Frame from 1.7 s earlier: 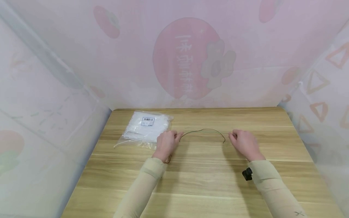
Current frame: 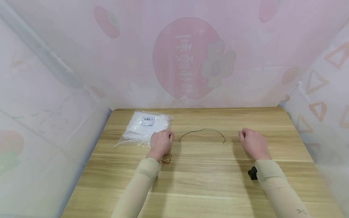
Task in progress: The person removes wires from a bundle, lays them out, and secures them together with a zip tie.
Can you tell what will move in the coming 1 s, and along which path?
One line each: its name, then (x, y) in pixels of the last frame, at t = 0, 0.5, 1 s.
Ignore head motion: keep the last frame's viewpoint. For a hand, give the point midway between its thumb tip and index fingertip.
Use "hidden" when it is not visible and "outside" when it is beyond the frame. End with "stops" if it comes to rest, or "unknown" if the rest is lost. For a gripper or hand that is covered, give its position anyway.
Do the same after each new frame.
right hand: (236, 136) (232, 136) (227, 134)

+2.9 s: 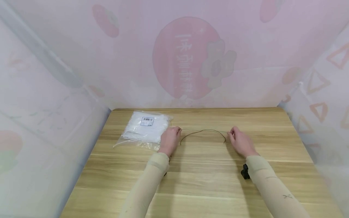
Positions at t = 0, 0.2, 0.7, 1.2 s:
left hand: (176, 130) (176, 131) (179, 135) (168, 133)

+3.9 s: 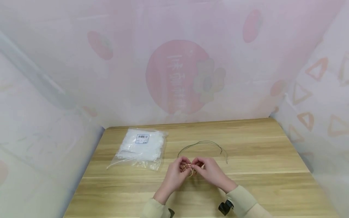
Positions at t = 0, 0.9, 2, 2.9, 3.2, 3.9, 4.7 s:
red wire: (188, 167) (193, 160) (191, 164) (185, 169) (184, 170) (187, 168) (198, 147)
yellow wire: (189, 170) (189, 163) hidden hidden hidden hidden hidden
left hand: (186, 165) (190, 159) (171, 176) (159, 179) (158, 179) (161, 174) (166, 151)
right hand: (187, 165) (193, 159) (208, 158) (201, 163) (198, 165) (206, 162) (221, 149)

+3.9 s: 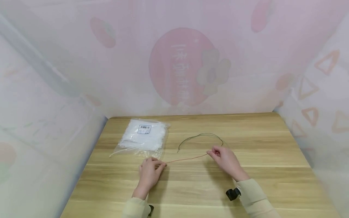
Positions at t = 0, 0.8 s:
red wire: (187, 159) (199, 139)
left hand: (161, 164) (167, 143)
right hand: (206, 154) (222, 142)

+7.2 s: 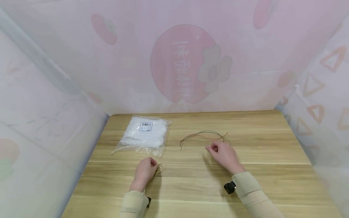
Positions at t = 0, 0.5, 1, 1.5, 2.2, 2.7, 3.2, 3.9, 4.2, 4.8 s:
yellow wire: (159, 168) (160, 165) (163, 155) (172, 147) (187, 150) (189, 155) (192, 157) (192, 149) (193, 145) (188, 150)
gray-brown wire: (156, 171) (158, 168) (162, 158) (172, 152) (185, 152) (186, 152) (185, 154) hidden hidden hidden
left hand: (153, 165) (155, 160) (161, 152) (170, 146) (183, 148) (185, 151) (186, 151) (176, 150) (172, 151) (163, 157)
right hand: (204, 150) (204, 150) (202, 151) (194, 152) (185, 148) (193, 148) (192, 149) (203, 147) (208, 145) (207, 148)

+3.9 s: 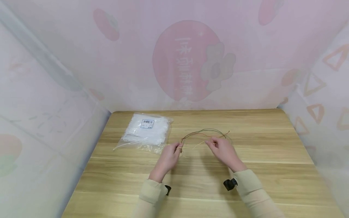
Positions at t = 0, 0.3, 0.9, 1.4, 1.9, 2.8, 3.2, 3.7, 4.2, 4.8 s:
yellow wire: (193, 147) (194, 143) (189, 148) (186, 152) (185, 157) (197, 149) (199, 146) (201, 143) (205, 143) (206, 138)
left hand: (178, 148) (173, 149) (165, 155) (159, 158) (154, 162) (183, 153) (182, 151) (179, 147) (181, 143) (180, 142)
right hand: (204, 145) (210, 143) (208, 147) (206, 149) (207, 148) (208, 147) (209, 147) (213, 147) (221, 144) (224, 143)

